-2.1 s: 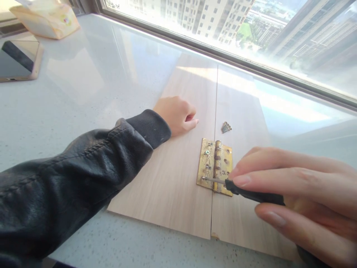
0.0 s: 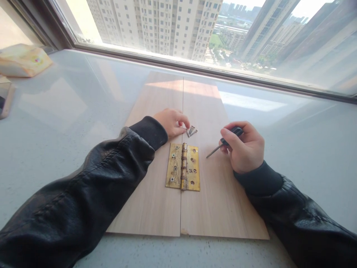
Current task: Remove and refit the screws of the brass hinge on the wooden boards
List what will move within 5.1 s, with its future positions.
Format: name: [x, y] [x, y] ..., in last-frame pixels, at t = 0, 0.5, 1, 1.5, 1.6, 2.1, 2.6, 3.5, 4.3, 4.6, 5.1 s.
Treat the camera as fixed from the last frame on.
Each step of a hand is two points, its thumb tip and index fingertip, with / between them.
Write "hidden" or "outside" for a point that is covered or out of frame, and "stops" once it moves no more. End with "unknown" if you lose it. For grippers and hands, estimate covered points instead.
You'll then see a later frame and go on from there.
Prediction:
small metal screw: [187, 132] [186, 132] [188, 135] [189, 137] [189, 138] [195, 146] [194, 146] hidden [197, 143] [193, 135] [195, 144]
left hand: [184, 130]/[187, 130] [181, 131]/[181, 132] [183, 133]/[184, 133] [185, 134]/[186, 135] [186, 135]/[186, 136] [192, 141]/[196, 144] [195, 144]/[197, 146] [196, 148]/[194, 150] [196, 141]/[194, 143] [191, 135]/[190, 136] [195, 140]/[196, 144]
right hand: [221, 127]/[225, 129] [220, 131]/[225, 132] [218, 132]/[223, 132] [220, 135]/[223, 133] [220, 135]/[223, 133] [222, 133]/[225, 131] [219, 133]/[223, 130] stops

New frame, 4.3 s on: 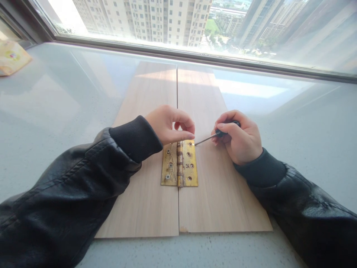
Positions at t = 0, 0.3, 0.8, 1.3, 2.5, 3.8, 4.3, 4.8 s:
black-handled screwdriver: [219, 134] [220, 134] [219, 133] [216, 132] [223, 120] [202, 124] [205, 123] [201, 126]
small metal screw: [193, 138] [189, 129] [191, 139] hidden hidden hidden [189, 144] [189, 145]
left hand: [192, 135]/[190, 138] [186, 128]/[185, 130] [191, 134]/[192, 139] [192, 137]/[193, 142] [195, 140]/[190, 138] [195, 140]/[192, 144] [190, 134]/[187, 141] [173, 101]/[162, 121]
right hand: [217, 126]/[220, 123] [218, 126]/[222, 123] [216, 125]/[220, 122] [214, 124]/[218, 121] [220, 110]/[221, 103] [211, 116]/[188, 125] [195, 126]/[208, 122] [210, 125]/[201, 111]

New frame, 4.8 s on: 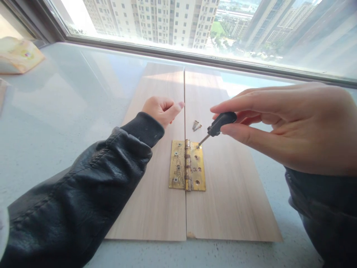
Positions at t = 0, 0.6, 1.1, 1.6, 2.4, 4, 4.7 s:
black-handled screwdriver: [214, 129] [210, 128] [209, 131] [207, 134] [211, 134] stops
left hand: [182, 103]/[171, 122] [184, 106]/[172, 123] [188, 107]/[173, 123] [184, 109]/[172, 123] [183, 109]/[173, 124] [183, 109]/[173, 125] [183, 112]/[173, 125]
right hand: [224, 129]/[214, 114] [217, 124]/[204, 115] [221, 127]/[199, 123] [220, 126]/[196, 127] [213, 128]/[222, 124] [211, 136]/[232, 136] [231, 129]/[204, 120]

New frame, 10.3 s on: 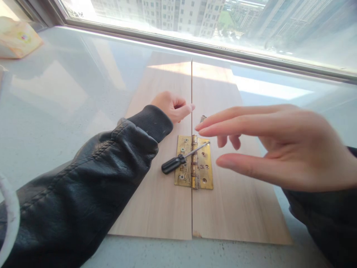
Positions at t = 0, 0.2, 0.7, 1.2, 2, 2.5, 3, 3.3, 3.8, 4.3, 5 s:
black-handled screwdriver: [182, 159] [182, 159] [159, 166] [229, 120] [232, 126] [231, 130] [226, 133] [229, 130] [229, 126] [223, 138] [223, 128]
right hand: [217, 156]/[204, 141] [186, 174]/[174, 155] [169, 163]/[169, 171] [232, 117]/[232, 97] [244, 123]/[237, 115] [237, 129]/[242, 122] [235, 130]/[229, 127] [244, 120]/[247, 114] [230, 118]/[237, 110] [235, 138]/[243, 133] [224, 123]/[225, 109]

